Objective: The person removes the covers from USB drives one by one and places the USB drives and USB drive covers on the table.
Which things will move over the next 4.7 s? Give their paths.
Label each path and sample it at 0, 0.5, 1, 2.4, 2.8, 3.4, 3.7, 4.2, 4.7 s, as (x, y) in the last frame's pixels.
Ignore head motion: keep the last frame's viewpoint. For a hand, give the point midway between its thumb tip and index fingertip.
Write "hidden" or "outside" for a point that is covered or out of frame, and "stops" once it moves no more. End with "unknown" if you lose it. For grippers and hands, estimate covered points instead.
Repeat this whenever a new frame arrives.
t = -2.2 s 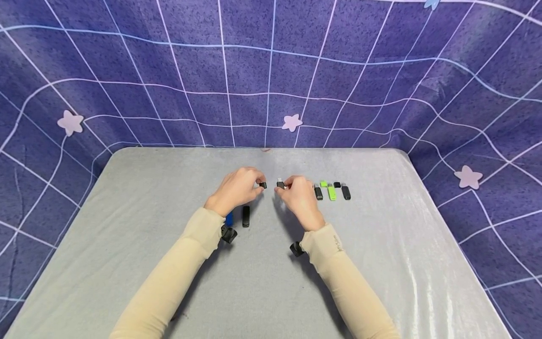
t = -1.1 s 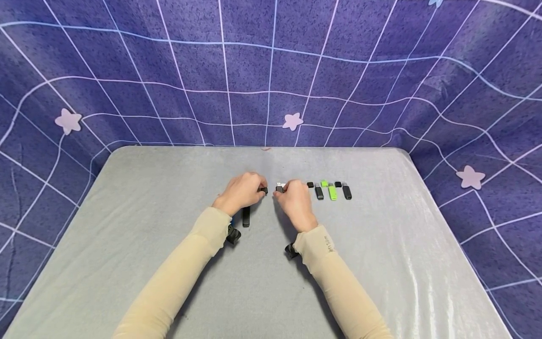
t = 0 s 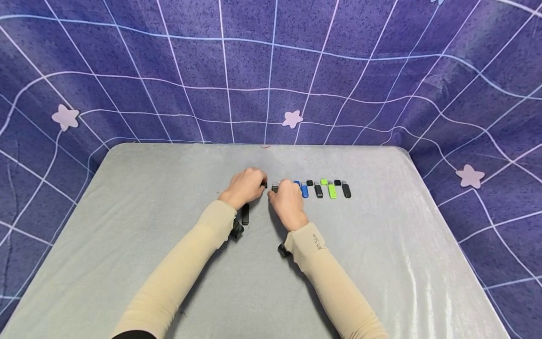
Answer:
black USB drive: (245, 217) (245, 217) (245, 217) (245, 217) hidden hidden hidden (272, 222) (290, 233)
black USB drive cover: (246, 207) (246, 207) (246, 207) (246, 207) hidden hidden hidden (266, 223) (279, 233)
left hand: (257, 186) (259, 186) (259, 186) (224, 236) (214, 229) (211, 226) (218, 222) (241, 216) (272, 229)
right hand: (268, 194) (268, 194) (268, 192) (245, 228) (230, 220) (237, 222) (247, 222) (261, 224) (277, 234)

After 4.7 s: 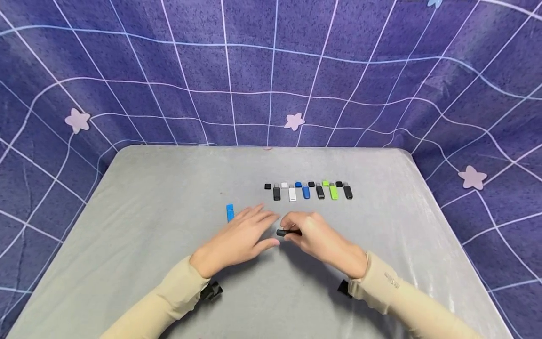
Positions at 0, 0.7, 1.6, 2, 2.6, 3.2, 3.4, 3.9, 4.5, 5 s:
left hand: (273, 229) (270, 243) (263, 240) (263, 241) (262, 243) (261, 240) (258, 241) (264, 242) stops

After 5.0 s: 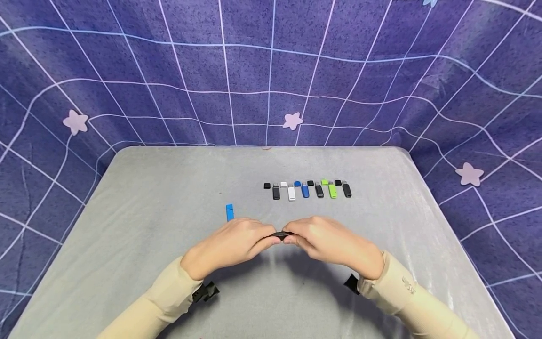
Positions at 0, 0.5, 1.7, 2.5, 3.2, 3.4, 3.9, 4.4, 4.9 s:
right hand: (279, 242) (280, 243) (276, 242) (269, 232) (271, 237) (272, 238) (279, 243) (275, 240) (276, 245)

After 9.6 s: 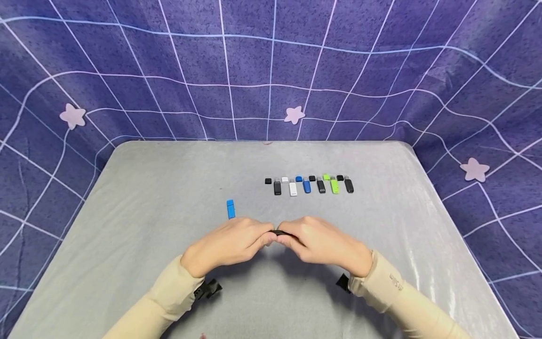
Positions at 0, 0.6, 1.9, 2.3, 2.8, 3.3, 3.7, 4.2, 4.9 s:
black USB drive: (285, 233) (286, 229) (281, 223) (282, 225) (287, 222) (287, 222) (285, 223) (283, 225) (285, 228)
left hand: (263, 241) (262, 240) (264, 231) (263, 232) (270, 234) (268, 234) (269, 233) (271, 231) (272, 239)
right hand: (275, 242) (271, 233) (271, 228) (275, 224) (274, 229) (275, 231) (278, 233) (282, 230) (279, 236)

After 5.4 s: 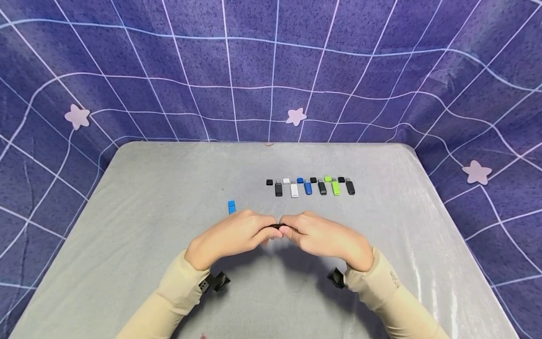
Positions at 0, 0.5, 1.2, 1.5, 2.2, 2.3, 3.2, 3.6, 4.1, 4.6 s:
black USB drive: (283, 225) (284, 226) (287, 231) (289, 232) (289, 226) (290, 226) (314, 201) (324, 192) (317, 192) (305, 187)
black USB drive cover: (274, 226) (276, 226) (275, 230) (276, 229) (278, 225) (277, 225) (253, 215) (243, 211) (247, 209) (251, 199)

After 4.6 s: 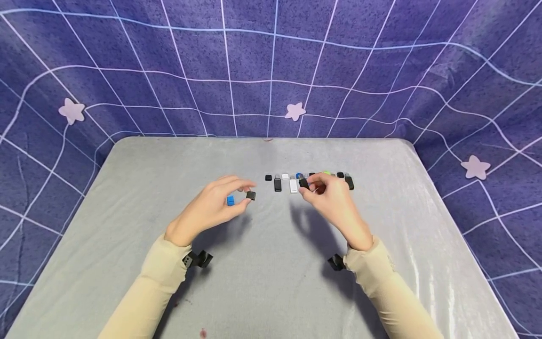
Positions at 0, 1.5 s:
black USB drive: (304, 183) (267, 173)
black USB drive cover: (251, 195) (250, 173)
left hand: (246, 195) (245, 173)
right hand: (298, 187) (259, 175)

